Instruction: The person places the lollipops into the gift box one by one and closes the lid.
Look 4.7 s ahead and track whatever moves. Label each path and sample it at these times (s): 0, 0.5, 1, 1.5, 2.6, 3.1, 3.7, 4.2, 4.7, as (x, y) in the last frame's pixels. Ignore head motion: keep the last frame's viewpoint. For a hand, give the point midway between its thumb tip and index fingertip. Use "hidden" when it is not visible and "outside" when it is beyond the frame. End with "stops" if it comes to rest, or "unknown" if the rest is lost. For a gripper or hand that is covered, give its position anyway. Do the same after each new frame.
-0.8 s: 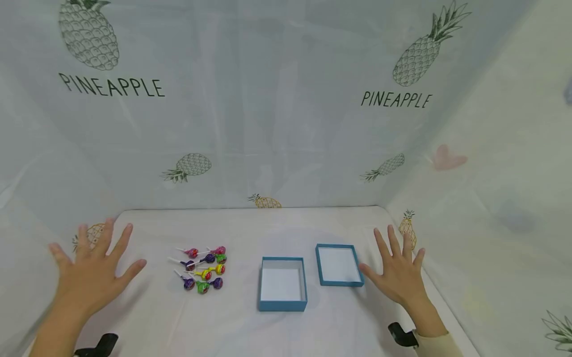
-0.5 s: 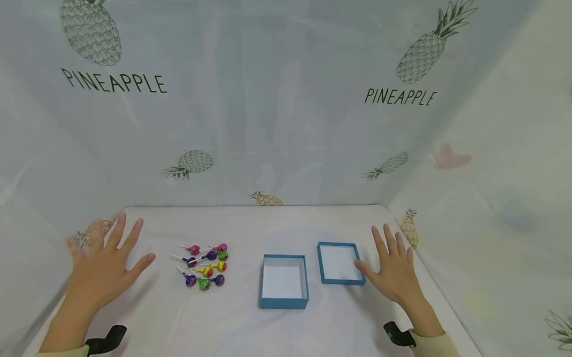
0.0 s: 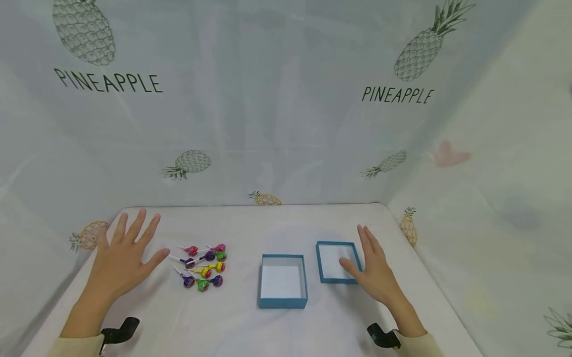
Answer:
pink lollipop: (219, 248) (219, 248) (219, 248) (219, 248) (221, 246) (221, 245) (226, 240) (246, 238) (268, 243)
left hand: (160, 237) (182, 232) (207, 236) (218, 237) (221, 247) (222, 248) (228, 242) (249, 241) (272, 247)
right hand: (354, 245) (335, 257) (320, 272) (308, 282) (301, 285) stops

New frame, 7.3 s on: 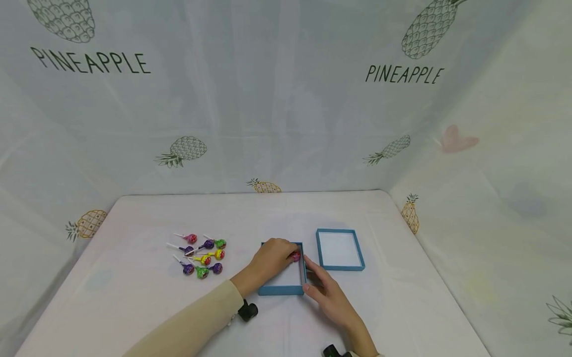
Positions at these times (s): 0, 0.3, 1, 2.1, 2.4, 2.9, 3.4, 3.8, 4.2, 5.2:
green lollipop: (219, 243) (219, 243) (219, 243) (219, 243) (220, 243) (225, 235) (229, 230) (235, 230) (249, 233) (293, 247)
left hand: (298, 260) (296, 260) (293, 250) (221, 240) (220, 246) (225, 240) (229, 234) (236, 235) (251, 238) (297, 253)

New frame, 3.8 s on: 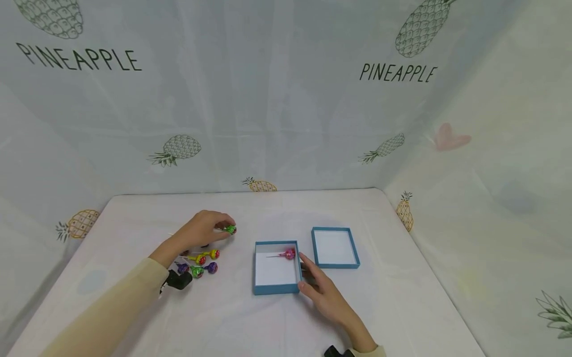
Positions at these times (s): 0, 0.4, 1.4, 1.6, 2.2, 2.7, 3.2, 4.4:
green lollipop: (230, 229) (244, 233) (288, 246) (289, 250) (289, 258) (290, 261) (290, 262) (287, 265)
left hand: (231, 234) (246, 238) (292, 252) (293, 255) (293, 263) (293, 266) (292, 267) (234, 225)

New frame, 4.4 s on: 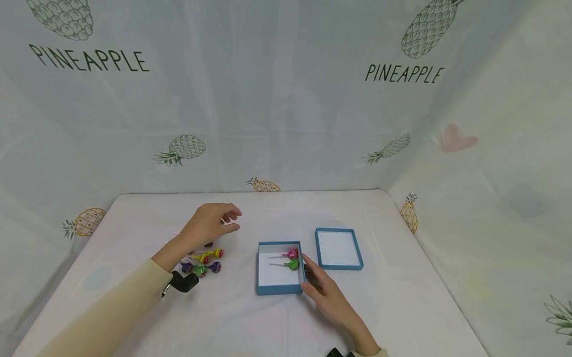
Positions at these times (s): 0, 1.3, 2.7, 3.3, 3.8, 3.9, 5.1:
purple lollipop: (208, 244) (207, 242) (222, 230) (246, 230) (266, 236) (272, 239) (294, 263)
left hand: (239, 225) (209, 247) (222, 235) (248, 235) (269, 241) (275, 244) (298, 270)

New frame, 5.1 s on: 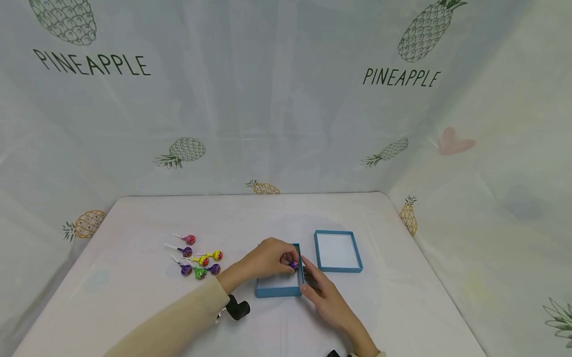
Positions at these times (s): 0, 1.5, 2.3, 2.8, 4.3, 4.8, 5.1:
purple lollipop: (293, 265) (293, 275) stops
yellow lollipop: (215, 255) (215, 255) (215, 255) (215, 255) (216, 255) (218, 249) (226, 244)
left hand: (298, 272) (296, 282) (296, 280) (280, 254) (217, 260) (219, 253) (227, 250)

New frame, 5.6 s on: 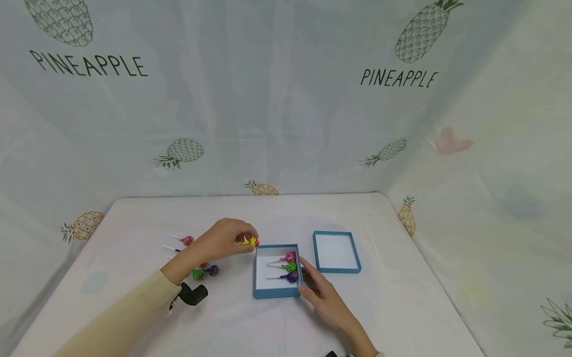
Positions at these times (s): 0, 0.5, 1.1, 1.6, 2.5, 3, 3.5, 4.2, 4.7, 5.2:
yellow lollipop: (253, 242) (280, 254) (292, 269) (293, 277) (294, 281) stops
left hand: (255, 248) (284, 260) (295, 276) (295, 284) (297, 287) (295, 286) (267, 251) (195, 235) (185, 241) (188, 241)

